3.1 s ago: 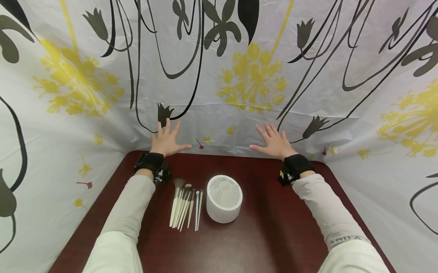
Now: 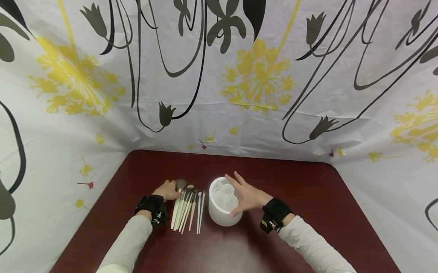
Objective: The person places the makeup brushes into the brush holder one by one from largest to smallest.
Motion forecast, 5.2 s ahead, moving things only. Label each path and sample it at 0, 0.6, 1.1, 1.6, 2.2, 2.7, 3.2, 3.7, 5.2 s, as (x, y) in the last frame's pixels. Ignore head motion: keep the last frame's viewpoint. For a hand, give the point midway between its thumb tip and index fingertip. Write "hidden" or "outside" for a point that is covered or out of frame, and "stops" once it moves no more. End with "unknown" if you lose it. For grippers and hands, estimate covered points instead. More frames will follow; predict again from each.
large powder brush with dark bristles: (177, 203) (177, 203) (175, 203) (173, 199) (182, 179) (196, 164) (207, 158) (217, 158) (219, 169)
left hand: (180, 190) (180, 192) (179, 195) (178, 189) (186, 172) (199, 158) (210, 151) (219, 153) (222, 164)

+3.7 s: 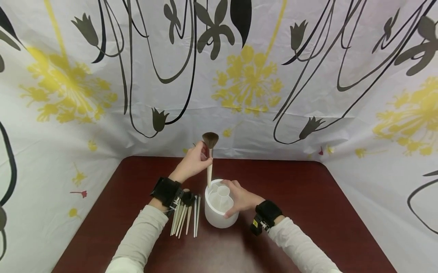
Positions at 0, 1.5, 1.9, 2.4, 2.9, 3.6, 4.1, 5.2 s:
large powder brush with dark bristles: (210, 160) (213, 171) (213, 173) (213, 175) (213, 176) (214, 179) (215, 185) (210, 177)
left hand: (212, 156) (215, 166) (216, 172) (216, 176) (216, 181) (217, 185) (215, 186) (192, 180)

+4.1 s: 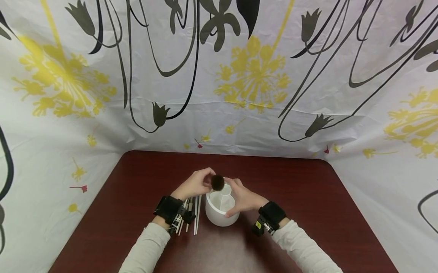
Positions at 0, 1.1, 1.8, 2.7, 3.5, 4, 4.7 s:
large powder brush with dark bristles: (217, 186) (213, 177) stops
left hand: (216, 185) (194, 178) (190, 182) (188, 186) (187, 191) stops

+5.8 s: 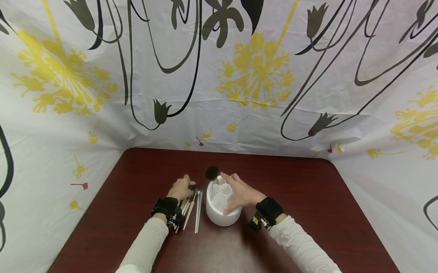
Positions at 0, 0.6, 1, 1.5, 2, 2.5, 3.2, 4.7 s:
medium makeup brush with tan-tipped bristles: (183, 203) (183, 200) (184, 195) (188, 185) (194, 176) (194, 173) (201, 172) (203, 177)
left hand: (193, 189) (193, 183) (193, 179) (194, 169) (197, 162) (196, 159) (200, 158) (201, 169)

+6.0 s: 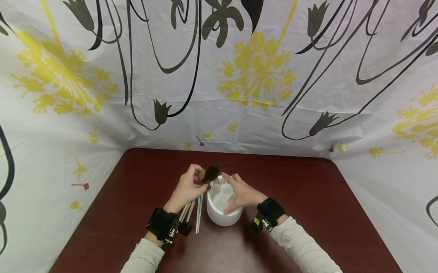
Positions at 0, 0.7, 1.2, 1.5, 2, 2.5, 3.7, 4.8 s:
left hand: (207, 179) (209, 182) (211, 185) (207, 186) (192, 184) (193, 195) (204, 198) (206, 198)

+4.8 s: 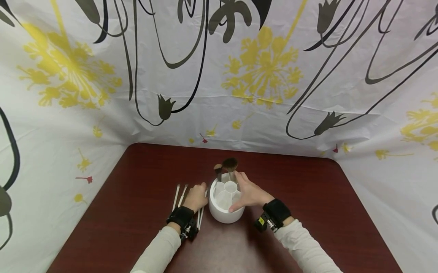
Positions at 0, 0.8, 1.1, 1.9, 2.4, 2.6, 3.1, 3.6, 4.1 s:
left hand: (208, 195) (207, 196) (207, 194) (207, 196) (191, 184) (189, 186) (199, 192) stops

